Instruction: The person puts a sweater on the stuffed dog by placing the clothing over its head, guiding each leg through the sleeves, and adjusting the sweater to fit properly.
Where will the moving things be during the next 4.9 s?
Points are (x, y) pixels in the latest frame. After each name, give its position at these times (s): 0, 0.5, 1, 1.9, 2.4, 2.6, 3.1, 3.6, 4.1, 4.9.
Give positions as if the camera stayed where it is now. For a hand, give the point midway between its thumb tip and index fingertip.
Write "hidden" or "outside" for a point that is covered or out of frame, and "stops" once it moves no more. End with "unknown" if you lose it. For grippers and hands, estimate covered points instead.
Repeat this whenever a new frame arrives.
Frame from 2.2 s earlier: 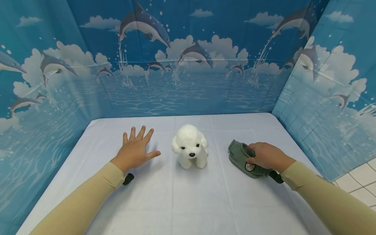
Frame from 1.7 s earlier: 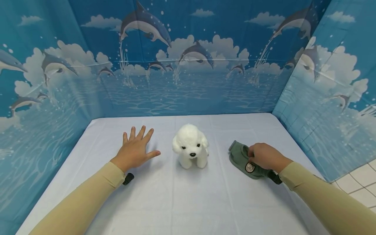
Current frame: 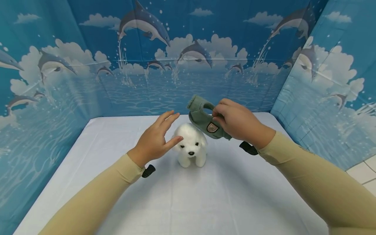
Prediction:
small green sweater with patch: (207, 121) (192, 123) (190, 129) (188, 138) (189, 139) (188, 140) (188, 144) (189, 149) (189, 151) (190, 154)
left hand: (187, 126) (194, 119) (189, 123) (183, 139) (182, 144) (181, 146) (182, 149) (183, 148) (187, 139) (187, 140)
right hand: (221, 121) (205, 123) (200, 123) (206, 140) (209, 143) (208, 146) (206, 149) (208, 151) (202, 140) (202, 139)

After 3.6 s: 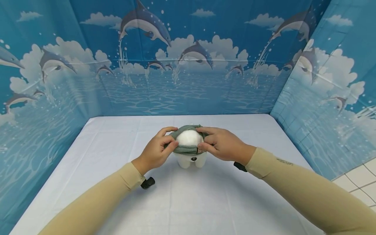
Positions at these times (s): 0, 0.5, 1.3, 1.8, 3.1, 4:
small green sweater with patch: (189, 149) (189, 151) (189, 154) (189, 154) (191, 158) (191, 159)
left hand: (183, 148) (187, 139) (187, 140) stops
right hand: (208, 152) (202, 141) (202, 139) stops

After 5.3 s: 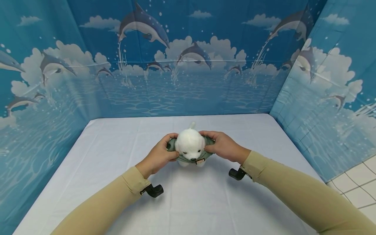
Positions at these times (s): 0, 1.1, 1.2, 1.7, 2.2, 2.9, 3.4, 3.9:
small green sweater with patch: (195, 161) (202, 156) (202, 156) (203, 154) (205, 152) stops
left hand: (186, 145) (185, 146) (185, 146) (183, 145) (179, 146) (177, 148) (177, 148) (174, 142)
right hand: (206, 141) (207, 143) (207, 143) (210, 141) (214, 143) (214, 147) (215, 147) (216, 140)

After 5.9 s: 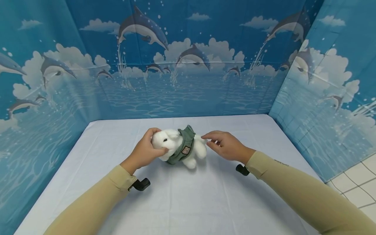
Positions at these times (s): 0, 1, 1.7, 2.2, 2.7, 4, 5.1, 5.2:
white stuffed dog: (178, 146) (179, 158) (181, 159) (189, 161) stops
small green sweater with patch: (184, 146) (182, 157) (181, 157) (181, 160) stops
left hand: (171, 140) (170, 156) (173, 148) (192, 147) (187, 152) stops
right hand: (209, 141) (204, 157) (202, 157) (202, 158) (198, 155) (189, 146) (194, 152) (195, 152)

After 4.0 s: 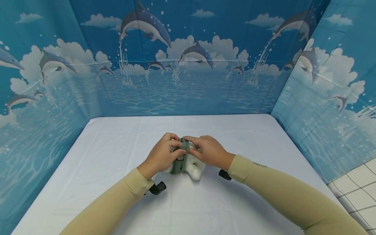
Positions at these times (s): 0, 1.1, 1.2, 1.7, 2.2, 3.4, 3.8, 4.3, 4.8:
right hand: (191, 145) (197, 152) (197, 152) (195, 151) (198, 155) (199, 150) (192, 148) (196, 152) (195, 148)

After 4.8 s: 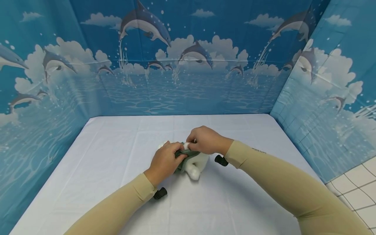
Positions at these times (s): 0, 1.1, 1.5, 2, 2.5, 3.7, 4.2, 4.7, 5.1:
small green sweater with patch: (187, 155) (185, 153) (185, 153) (184, 153) (184, 154) (183, 156) (184, 156) (180, 156) (180, 157)
right hand: (194, 147) (191, 144) (191, 145) (190, 145) (194, 143) (194, 147) (194, 148) (190, 155) (192, 150)

